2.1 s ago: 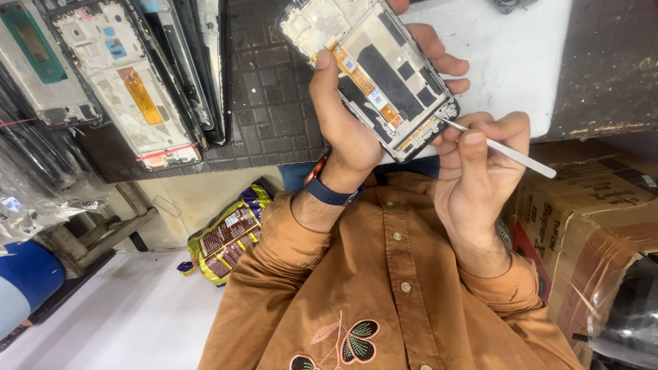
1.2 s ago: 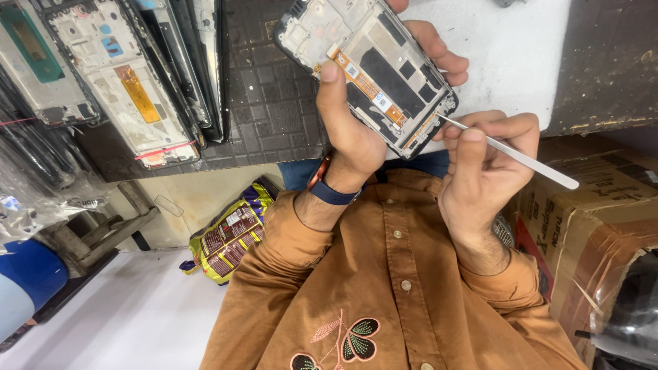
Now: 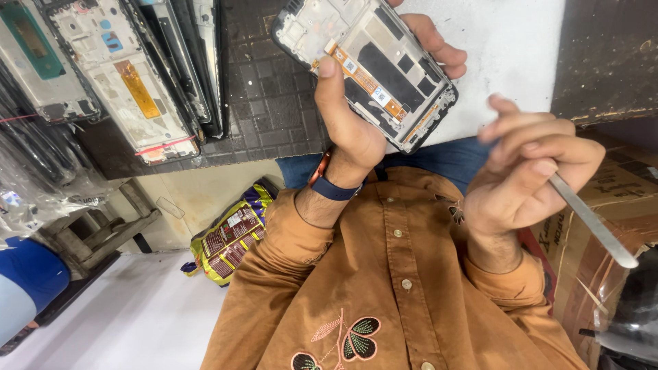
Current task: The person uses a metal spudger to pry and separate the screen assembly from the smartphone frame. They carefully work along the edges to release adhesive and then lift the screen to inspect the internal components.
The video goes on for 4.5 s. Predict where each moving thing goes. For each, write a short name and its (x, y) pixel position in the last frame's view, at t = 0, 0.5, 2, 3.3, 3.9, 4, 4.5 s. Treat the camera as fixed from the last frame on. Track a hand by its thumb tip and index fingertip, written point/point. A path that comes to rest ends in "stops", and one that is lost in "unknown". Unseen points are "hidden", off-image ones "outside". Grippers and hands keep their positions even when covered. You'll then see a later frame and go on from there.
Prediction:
metal tweezers (prying tool): (571, 197) (471, 159) (449, 140) (556, 126) (524, 137) (520, 141) (516, 132)
left hand: (319, 58)/(424, 43) (327, 56)/(430, 46) (338, 50)/(407, 3) (311, 38)/(419, 37) (308, 40)/(416, 36) stops
right hand: (521, 148)/(525, 130) (449, 107)/(451, 102) (436, 116)/(450, 115) (507, 121)/(531, 108) (480, 104)/(519, 93) (479, 103)/(516, 95) (479, 97)/(517, 89)

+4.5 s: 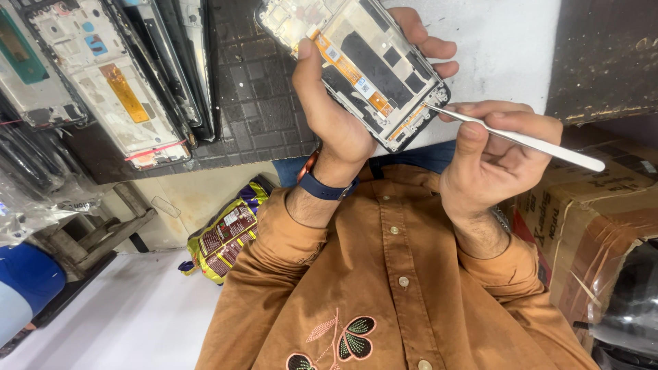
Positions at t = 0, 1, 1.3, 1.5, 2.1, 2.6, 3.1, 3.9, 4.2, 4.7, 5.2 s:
metal tweezers (prying tool): (514, 137) (522, 138) (506, 152) (491, 158) (488, 149) (485, 152) (486, 149) (497, 165) (482, 160) (480, 159) (481, 165)
right hand: (476, 100)/(515, 92) (460, 122)/(489, 110) (449, 134)/(478, 127) (440, 132)/(471, 132) (444, 130)/(473, 122) (464, 117)/(469, 113) (470, 129)/(499, 123) (483, 142)/(516, 133) (465, 139)/(481, 125) (459, 134)/(473, 130) (468, 149)/(502, 135)

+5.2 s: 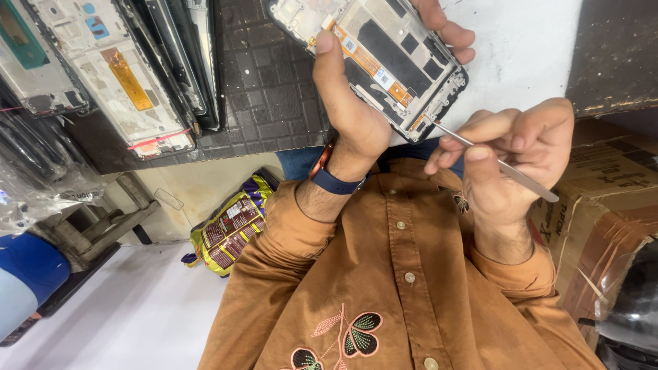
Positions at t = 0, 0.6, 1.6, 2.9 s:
metal tweezers (prying tool): (493, 159) (496, 165) (491, 172) (465, 167)
left hand: (314, 35)/(423, 29) (320, 36)/(427, 30) (327, 50)/(426, 33) (332, 49)/(426, 32)
right hand: (480, 143)/(515, 128) (487, 148)/(523, 139) (435, 129)/(454, 115) (435, 127)/(441, 130)

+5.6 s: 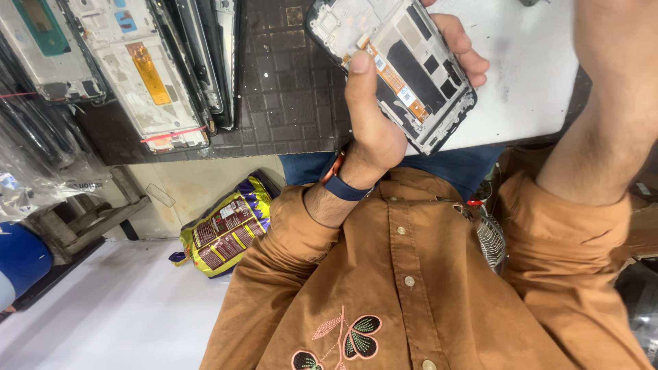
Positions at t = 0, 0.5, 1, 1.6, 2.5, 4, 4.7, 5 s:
smartphone frame with screen assembly: (392, 67) (397, 61) (411, 54) (392, 80) (447, 85) (466, 113) stops
metal tweezers (prying tool): hidden outside (637, 48) (651, 53) (643, 106) (572, 98) (560, 97) (555, 90)
left hand: (352, 54)/(452, 40) (317, 63)/(444, 5) (346, 63)/(470, 18) (345, 112)/(433, 21) (447, 113)/(451, 50) (426, 59)/(492, 79) (431, 59)/(495, 82) (435, 59)/(496, 79)

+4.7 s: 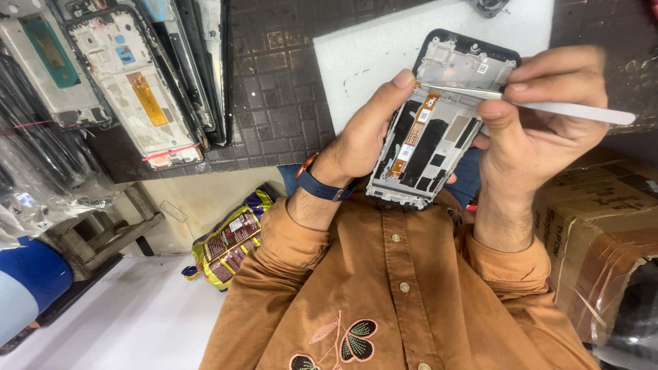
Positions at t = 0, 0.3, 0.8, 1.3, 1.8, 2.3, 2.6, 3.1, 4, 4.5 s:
metal tweezers (prying tool): (524, 102) (522, 95) (517, 91) (568, 82) (553, 105) (540, 125) (514, 116) (491, 112) (480, 98) (478, 101)
left hand: (401, 72)/(467, 89) (405, 72)/(469, 87) (406, 69)/(469, 94) (411, 74)/(470, 97) (414, 72)/(485, 80) (409, 70)/(480, 82) (414, 76)/(471, 102) (415, 73)/(463, 105) (410, 75)/(460, 111) (409, 79)/(460, 113)
right hand: (485, 113)/(518, 95) (492, 106)/(509, 93) (508, 101)/(506, 97) (578, 88)/(554, 86) (652, 134)/(643, 127) (529, 122)/(555, 112) (512, 106)/(513, 106) (482, 108)/(502, 97) (471, 106)/(480, 100) (472, 106)/(481, 99)

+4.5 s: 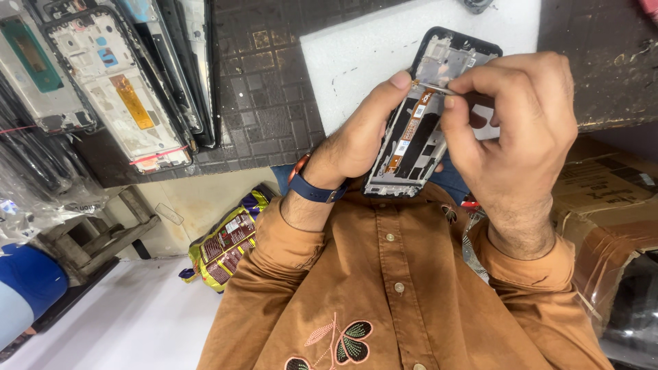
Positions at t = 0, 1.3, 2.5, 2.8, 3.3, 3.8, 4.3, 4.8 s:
left hand: (398, 75)/(451, 109) (397, 73)/(451, 113) (402, 73)/(447, 105) (403, 76)/(448, 107) (411, 78)/(442, 119) (407, 75)/(441, 114) stops
right hand: (462, 101)/(470, 93) (461, 100)/(463, 91) (442, 88)/(456, 78) (446, 85)/(457, 80) (443, 81)/(460, 81) (446, 83)/(461, 80) (452, 81)/(459, 81) (436, 66)/(453, 69)

